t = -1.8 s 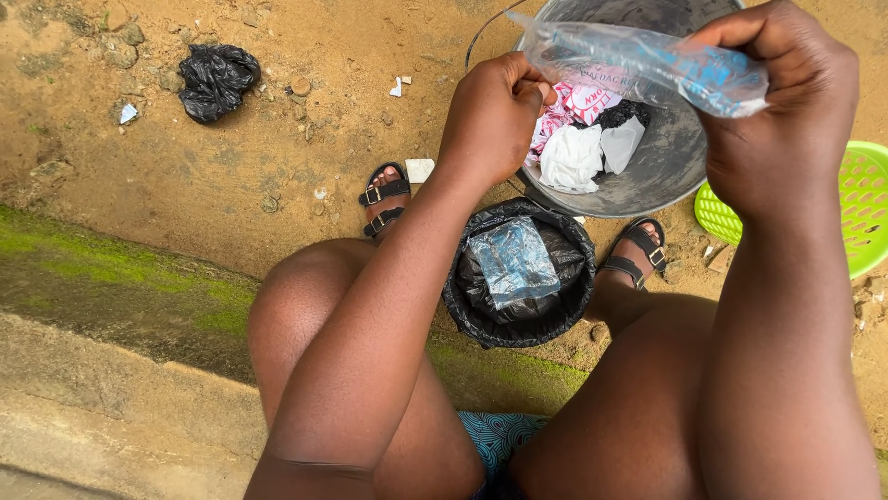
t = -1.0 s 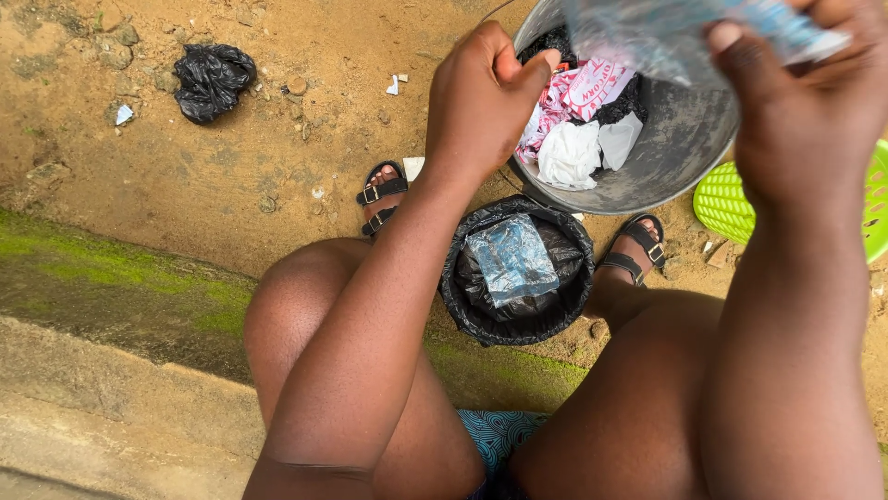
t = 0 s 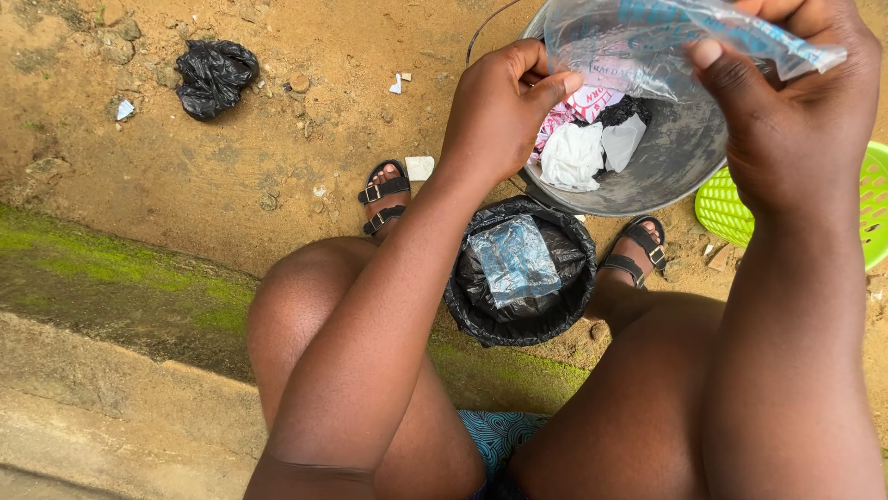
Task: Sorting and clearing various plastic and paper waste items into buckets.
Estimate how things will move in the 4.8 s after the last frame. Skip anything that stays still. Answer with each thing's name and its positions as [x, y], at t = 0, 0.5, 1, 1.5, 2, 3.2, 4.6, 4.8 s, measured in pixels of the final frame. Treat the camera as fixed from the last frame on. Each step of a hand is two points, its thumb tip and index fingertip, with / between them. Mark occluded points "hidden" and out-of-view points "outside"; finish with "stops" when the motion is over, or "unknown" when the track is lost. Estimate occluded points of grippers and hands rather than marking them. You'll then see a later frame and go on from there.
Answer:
clear plastic sachet with blue print: [666, 42] [671, 38] [672, 38] [693, 31] [685, 38] [651, 61] [504, 276] [504, 271]
left hand: [581, 81]/[556, 90] [576, 79]/[565, 75] [560, 77]/[551, 78] [546, 69]/[522, 78] [567, 75]/[538, 29] [571, 54]/[574, 40] unknown
right hand: [697, 51]/[722, 45] [712, 39]/[725, 18] [715, 53]/[729, 44] [756, 28]/[777, 7] [738, 32]/[755, 21] [690, 69]/[705, 46] [519, 297]/[538, 299] [505, 329]/[520, 321]

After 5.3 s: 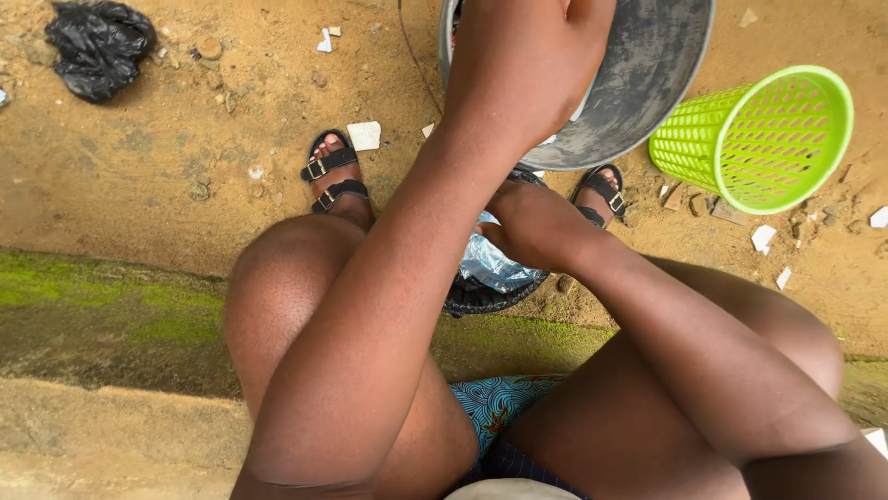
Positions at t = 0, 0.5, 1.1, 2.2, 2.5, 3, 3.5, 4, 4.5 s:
clear plastic sachet with blue print: [491, 261] [525, 244] stops
translucent white plastic piece: hidden hidden hidden [647, 63] [631, 74] [648, 37] [635, 48] [627, 54] [626, 34]
left hand: outside/[569, 16] outside outside [678, 44]/[671, 27] [662, 26]/[654, 36] outside outside [668, 28]/[662, 24] outside
right hand: [486, 230]/[473, 208] [583, 103]/[588, 102] [575, 79]/[570, 94] [682, 60]/[687, 51] [670, 70]/[690, 61] [753, 17]/outside [722, 23]/[688, 44] [709, 20]/[681, 17] [695, 26]/[704, 22]

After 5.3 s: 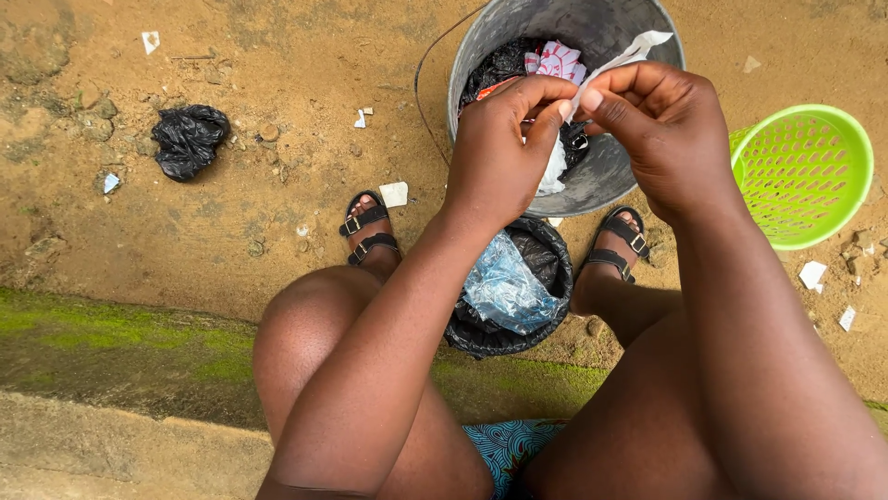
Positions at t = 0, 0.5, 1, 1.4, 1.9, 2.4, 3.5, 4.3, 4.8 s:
translucent white plastic piece: [615, 62] [617, 58] [617, 61] [610, 45] [610, 50] [560, 74] [576, 60] [624, 58] [624, 60]
left hand: [567, 103]/[574, 89] [578, 106]/[581, 92] [566, 104]/[572, 88] [567, 101]/[561, 89] [568, 102]/[571, 93] [533, 75]/[540, 67] [550, 89]/[551, 85] [571, 99]/[575, 85] [568, 100]/[568, 93]
right hand: [588, 97]/[585, 97] [590, 91]/[584, 96] [583, 97]/[578, 97] [587, 94]/[582, 96] [584, 95]/[580, 102] [719, 76]/[727, 87] [581, 109]/[575, 103] [592, 90]/[580, 100] [586, 94]/[578, 103]

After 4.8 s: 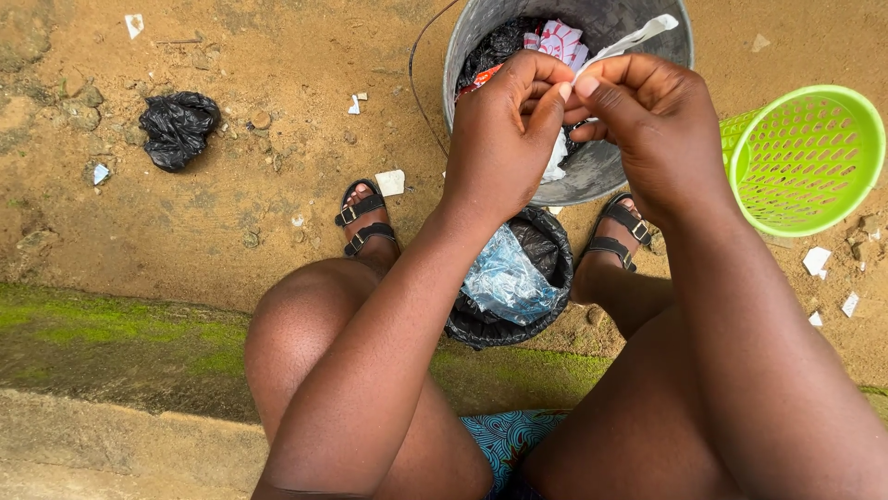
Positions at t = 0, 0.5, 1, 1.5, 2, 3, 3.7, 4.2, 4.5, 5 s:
translucent white plastic piece: [624, 43] [616, 44] [616, 41] [620, 43] [623, 41] [636, 40] [640, 39] [634, 40] [640, 41] [643, 40]
left hand: [566, 87]/[565, 79] [564, 79]/[562, 82] [565, 80]/[560, 83] [559, 79]/[560, 81] [568, 82]/[569, 85] [570, 79]/[572, 76] [573, 80]/[575, 77] [560, 68]/[571, 74] [554, 67]/[563, 73] [575, 75]/[578, 78]

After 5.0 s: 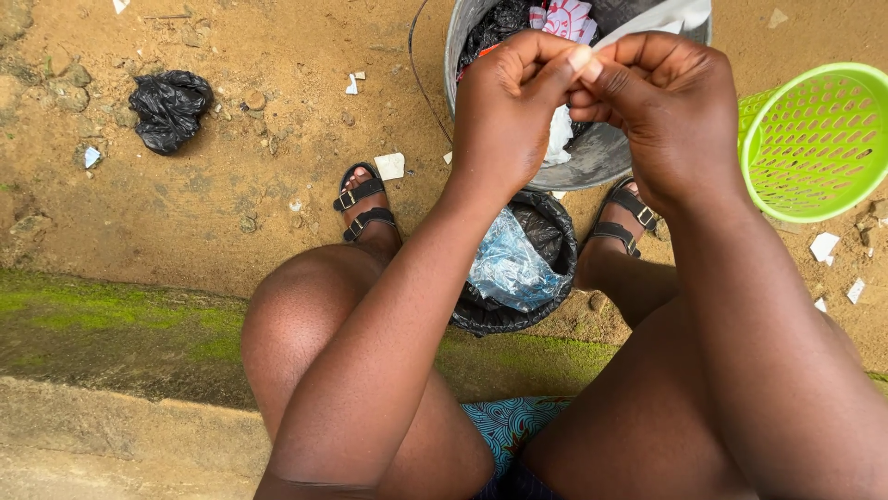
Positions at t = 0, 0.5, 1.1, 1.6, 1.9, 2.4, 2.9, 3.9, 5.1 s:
translucent white plastic piece: [658, 19] [631, 32] [629, 27] [559, 20] [585, 17] [591, 17] [607, 32] [582, 43] [586, 55]
left hand: [584, 57]/[587, 60] [559, 40]/[567, 47] [565, 45]/[567, 52] [528, 27]/[536, 30] [562, 47]/[565, 53] [585, 51]/[581, 43] [554, 39]/[543, 47] [544, 44]/[526, 13] [545, 44]/[538, 53]
right hand: [588, 63]/[586, 69] [601, 63]/[586, 61] [590, 55]/[584, 47] [608, 51]/[607, 52] [588, 53]/[586, 62] [596, 48]/[594, 58] [621, 47]/[616, 49] [668, 22]/outside [610, 57]/[620, 77]

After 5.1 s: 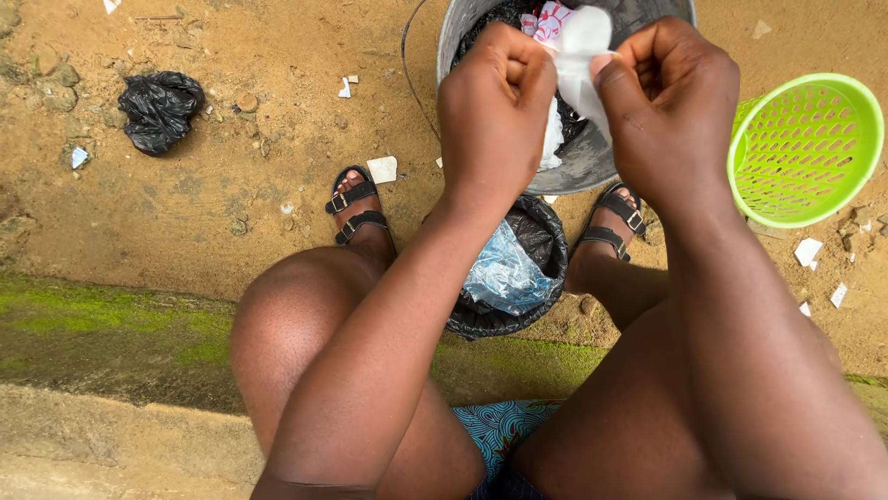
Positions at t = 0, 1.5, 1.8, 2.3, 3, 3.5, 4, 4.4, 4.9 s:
translucent white plastic piece: [583, 62] [588, 72] [568, 80] [577, 79] [561, 123] [513, 115] [553, 77] [567, 60] [561, 61]
small white plastic strip: hidden hidden hidden hidden hidden [731, 42] [609, 90] [614, 90] [632, 78]
left hand: [543, 51]/[535, 61] [554, 61]/[532, 66] [540, 69]/[528, 57] [579, 91]/[569, 56] [577, 77]/[588, 93] [512, 33]/[519, 38] [532, 47]/[541, 38] [552, 65]/[560, 55] [538, 55]/[550, 49]
right hand: [606, 65]/[615, 84] [695, 8]/outside [636, 45]/[635, 50] [614, 66]/[611, 68] [605, 84]/[600, 103] [707, 33]/[712, 2] [554, 93]/[564, 87] [560, 79]/[569, 79] [589, 62]/[590, 66]

